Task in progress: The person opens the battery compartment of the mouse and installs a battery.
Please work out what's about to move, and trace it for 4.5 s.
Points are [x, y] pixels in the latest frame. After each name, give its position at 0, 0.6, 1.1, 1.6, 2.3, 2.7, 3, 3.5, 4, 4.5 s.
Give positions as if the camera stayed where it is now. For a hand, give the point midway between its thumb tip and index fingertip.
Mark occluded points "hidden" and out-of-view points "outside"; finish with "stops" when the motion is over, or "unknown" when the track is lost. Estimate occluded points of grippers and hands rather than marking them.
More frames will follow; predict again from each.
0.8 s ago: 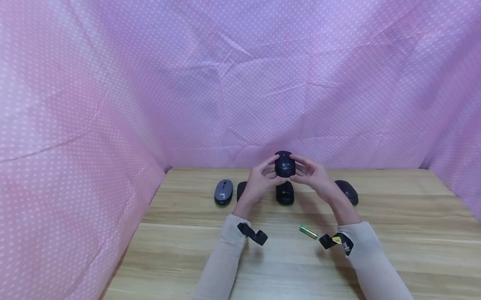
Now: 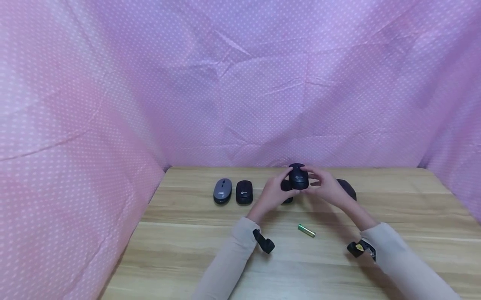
black wireless mouse: [298, 177] [302, 184] [303, 188] [305, 191] stops
left hand: [296, 179] [299, 186] [300, 190] [301, 194] [300, 193] [300, 193] [302, 192] [325, 185] [341, 193] [341, 196]
right hand: [302, 181] [306, 188] [306, 192] [309, 195] [307, 196] [307, 196] [308, 196] [327, 185] [346, 190] [346, 194]

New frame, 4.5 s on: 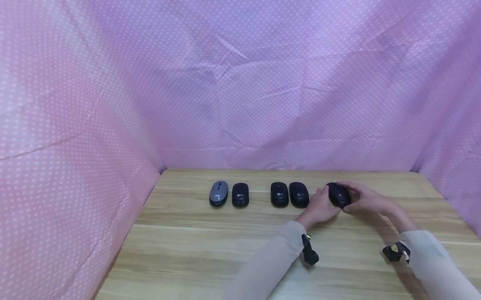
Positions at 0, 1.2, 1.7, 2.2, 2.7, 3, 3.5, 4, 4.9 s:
black wireless mouse: [339, 195] [327, 175] [300, 172] [281, 172] [279, 176] stops
left hand: [337, 199] [324, 177] [297, 174] [276, 170] stops
right hand: [341, 197] [330, 178] [302, 174] [286, 170] [284, 167] stops

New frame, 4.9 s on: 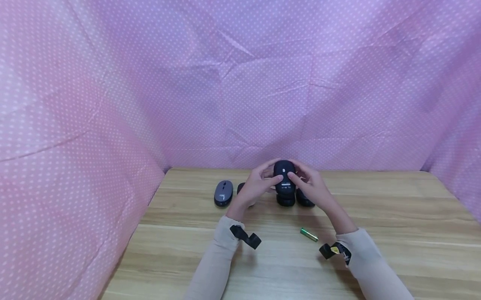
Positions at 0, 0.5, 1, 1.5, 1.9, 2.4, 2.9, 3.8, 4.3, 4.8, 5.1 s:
black battery cover: [284, 163] [283, 164] [285, 163] [287, 164] [290, 164] [296, 160] [300, 174] [299, 209] [299, 213] [296, 215] [295, 216]
right hand: [287, 168] [287, 168] [288, 166] [290, 168] [293, 168] [298, 167] [303, 180] [302, 212] [300, 215] [298, 217] [297, 218]

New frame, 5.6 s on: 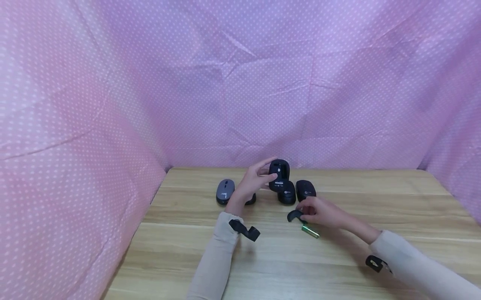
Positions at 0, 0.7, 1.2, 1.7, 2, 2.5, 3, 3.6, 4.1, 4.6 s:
green AA battery: [310, 231] [310, 231] [306, 232] [299, 208] [296, 188] [291, 169] [293, 169] [291, 170] stops
right hand: [298, 216] [308, 229] [309, 237] [301, 214] [296, 192] [290, 170] [290, 167] [288, 170] stops

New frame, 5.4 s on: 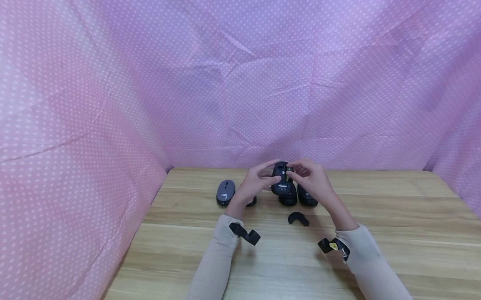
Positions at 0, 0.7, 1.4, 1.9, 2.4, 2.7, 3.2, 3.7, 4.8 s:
right hand: [288, 170] [289, 167] [290, 169] [289, 169] [288, 169] [288, 170] [288, 172] [291, 172] [298, 213]

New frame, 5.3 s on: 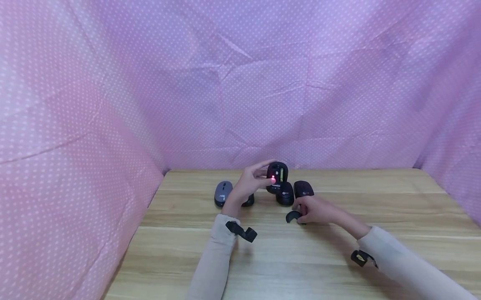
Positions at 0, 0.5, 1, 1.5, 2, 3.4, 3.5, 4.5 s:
black battery cover: [294, 215] [294, 220] [293, 219] [291, 217] [288, 210] [291, 158] [287, 159] [282, 161]
right hand: [295, 218] [294, 221] [293, 221] [292, 221] [289, 216] [291, 163] [289, 166] [284, 164]

